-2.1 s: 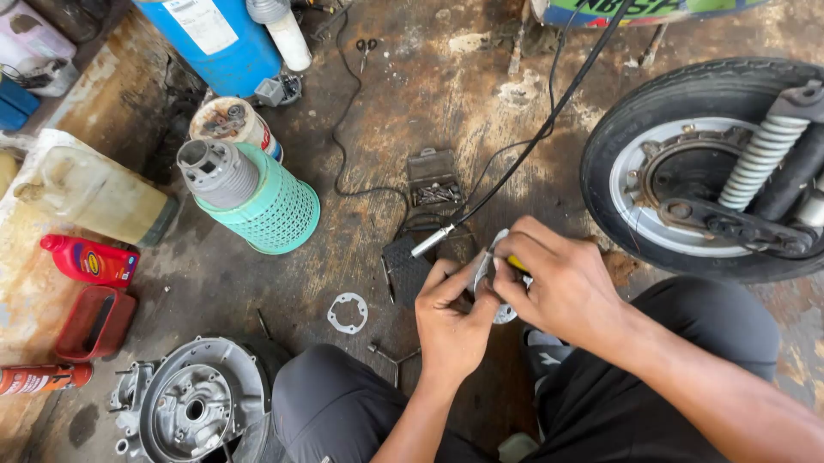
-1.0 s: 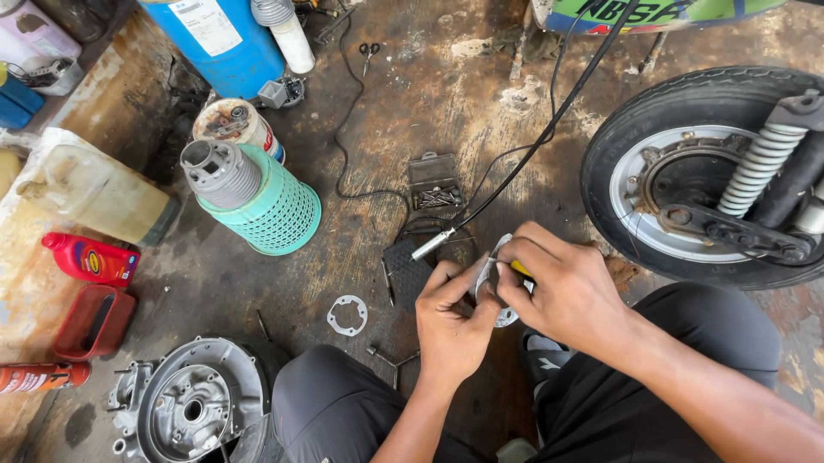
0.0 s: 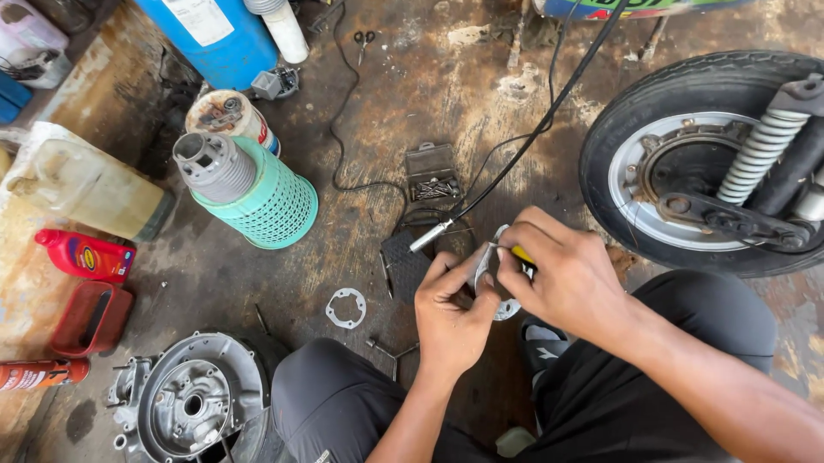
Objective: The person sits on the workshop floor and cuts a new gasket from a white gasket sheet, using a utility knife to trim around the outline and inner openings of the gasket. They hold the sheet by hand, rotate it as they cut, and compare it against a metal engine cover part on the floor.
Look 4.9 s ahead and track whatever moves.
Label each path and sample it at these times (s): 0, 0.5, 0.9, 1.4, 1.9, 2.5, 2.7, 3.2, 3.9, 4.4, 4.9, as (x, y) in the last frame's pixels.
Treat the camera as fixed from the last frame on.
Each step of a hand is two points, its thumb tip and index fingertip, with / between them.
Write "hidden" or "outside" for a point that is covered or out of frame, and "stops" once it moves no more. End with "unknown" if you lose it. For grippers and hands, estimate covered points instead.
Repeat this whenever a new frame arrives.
white ring gasket: (491, 268) (490, 267) (492, 266) (509, 258) (501, 260) (494, 272) (494, 270) (489, 271) (492, 274) (486, 273) (481, 273)
yellow utility knife: (520, 253) (521, 255) (525, 248) (557, 238) (547, 243) (531, 251) (528, 251) (518, 254) (515, 253) (510, 252) (505, 251)
left hand: (489, 284)/(490, 246) (489, 283)/(490, 246) (489, 281)/(491, 246) (481, 266)/(481, 244) (480, 258)/(479, 247) (480, 269)/(488, 248) (486, 275)/(490, 247) (483, 278)/(486, 245) (488, 263)/(490, 250) (480, 262)/(485, 265) (474, 261)/(479, 265)
right hand: (505, 245)/(507, 256) (501, 253)/(504, 260) (508, 246)/(508, 253) (536, 228)/(535, 231) (525, 236)/(527, 237) (509, 244)/(510, 246) (506, 244)/(506, 248) (502, 249)/(502, 257) (503, 242)/(501, 254) (500, 244)/(496, 254) (484, 244)/(486, 249)

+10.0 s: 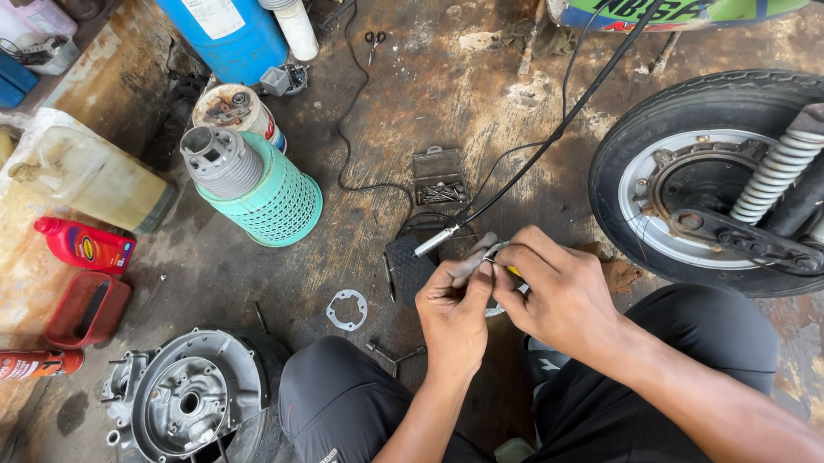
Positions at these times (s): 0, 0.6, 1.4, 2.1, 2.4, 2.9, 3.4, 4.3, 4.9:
white ring gasket: (492, 270) (497, 271) (503, 267) (498, 261) (499, 259) (498, 256) (500, 255) (498, 253) (496, 267)
yellow utility knife: (514, 270) (534, 252) (557, 246) (528, 255) (530, 255) (525, 255) (526, 258) (528, 249) (547, 252)
right hand: (501, 259)/(498, 268) (514, 244)/(516, 248) (537, 243)/(535, 248) (513, 249)/(510, 256) (509, 245)/(514, 252) (507, 243)/(510, 253) (509, 249)/(511, 256) (511, 247)/(512, 238) (520, 246)/(525, 244)

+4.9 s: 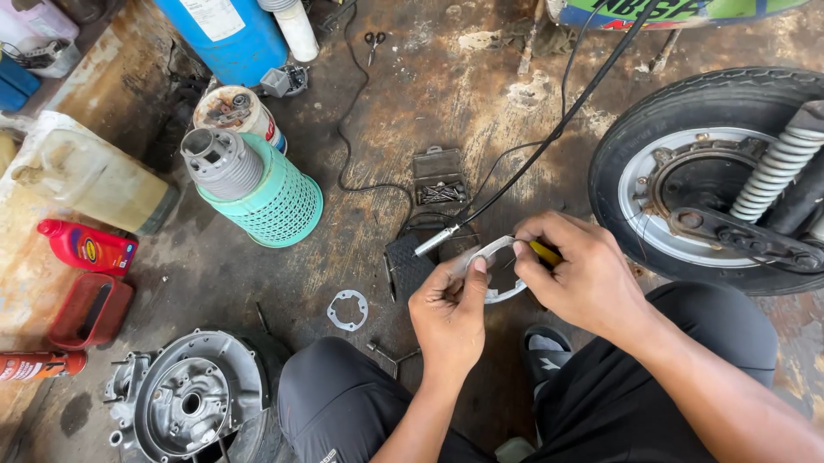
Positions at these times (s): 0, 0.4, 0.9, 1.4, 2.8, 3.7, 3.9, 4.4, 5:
yellow utility knife: (543, 252) (536, 252) (523, 258) (513, 266) (523, 254) (530, 256) (535, 250) (561, 240) (549, 252)
left hand: (482, 267)/(485, 258) (490, 269)/(496, 251) (488, 271)/(497, 244) (489, 273)/(498, 243) (486, 273)/(496, 245) (490, 275)/(501, 246) (489, 276)/(502, 250) (475, 265)/(481, 236) (483, 264)/(490, 251)
right hand: (517, 246)/(522, 244) (514, 246)/(517, 246) (506, 252)/(508, 257) (499, 259)/(500, 268) (506, 246)/(508, 256) (513, 247)/(517, 255) (516, 244)/(518, 251) (542, 232)/(540, 237) (529, 246)/(527, 251)

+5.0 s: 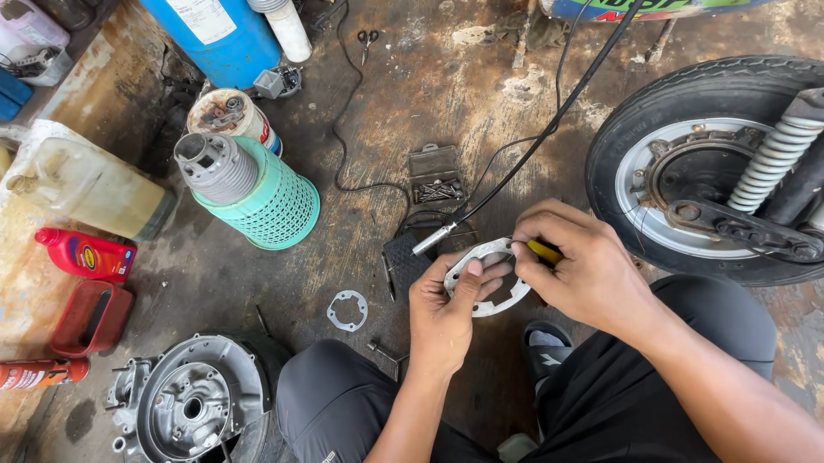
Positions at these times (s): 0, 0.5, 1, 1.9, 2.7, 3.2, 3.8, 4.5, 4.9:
white ring gasket: (489, 277) (487, 265) (483, 261) (490, 266) (498, 285) (490, 282) (497, 277) (500, 239) (496, 225)
yellow utility knife: (542, 251) (521, 254) (514, 255) (549, 235) (541, 254) (532, 260) (532, 252) (520, 261) (517, 268)
left hand: (477, 263)/(484, 250) (480, 270)/(484, 254) (479, 268)/(485, 244) (459, 258)/(467, 248) (473, 258)/(475, 249) (484, 266)/(483, 257) (485, 274)/(484, 258) (468, 256)/(463, 242) (464, 260)/(464, 241)
right hand: (521, 245)/(519, 250) (502, 244)/(503, 250) (494, 244)/(496, 251) (531, 236)/(529, 238) (527, 260)/(519, 262) (516, 261)/(510, 271) (512, 244)/(511, 251) (498, 257)/(499, 259) (495, 260)/(491, 264)

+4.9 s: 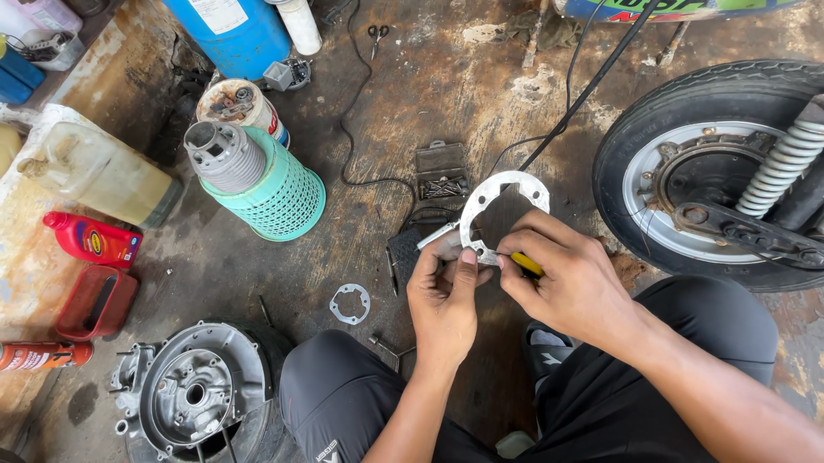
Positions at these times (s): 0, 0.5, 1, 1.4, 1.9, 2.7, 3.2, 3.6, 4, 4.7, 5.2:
white ring gasket: (505, 220) (486, 210) (472, 215) (475, 218) (469, 219) (506, 220) (516, 221) (510, 213) (518, 238) (502, 254) (500, 255)
yellow utility knife: (525, 262) (527, 262) (532, 252) (531, 257) (523, 261) (541, 253) (532, 259) (529, 261) (534, 260) (527, 259) (521, 262)
left hand: (472, 254)/(472, 235) (472, 257)/(464, 250) (489, 261)/(479, 263) (484, 261)/(476, 267) (492, 260)/(485, 257) (472, 257)/(466, 231) (478, 256)/(477, 244) (482, 255)/(480, 253) (478, 255)/(483, 245) (488, 264)/(477, 237) (487, 266)/(476, 238)
right hand: (504, 255)/(500, 258) (505, 256)/(504, 259) (510, 246)/(512, 248) (510, 252)/(512, 256) (505, 255)/(506, 264) (519, 248)/(517, 247) (509, 257)/(508, 255) (507, 255)/(506, 259) (513, 259)/(509, 263) (507, 248)/(505, 256) (506, 247)/(504, 256)

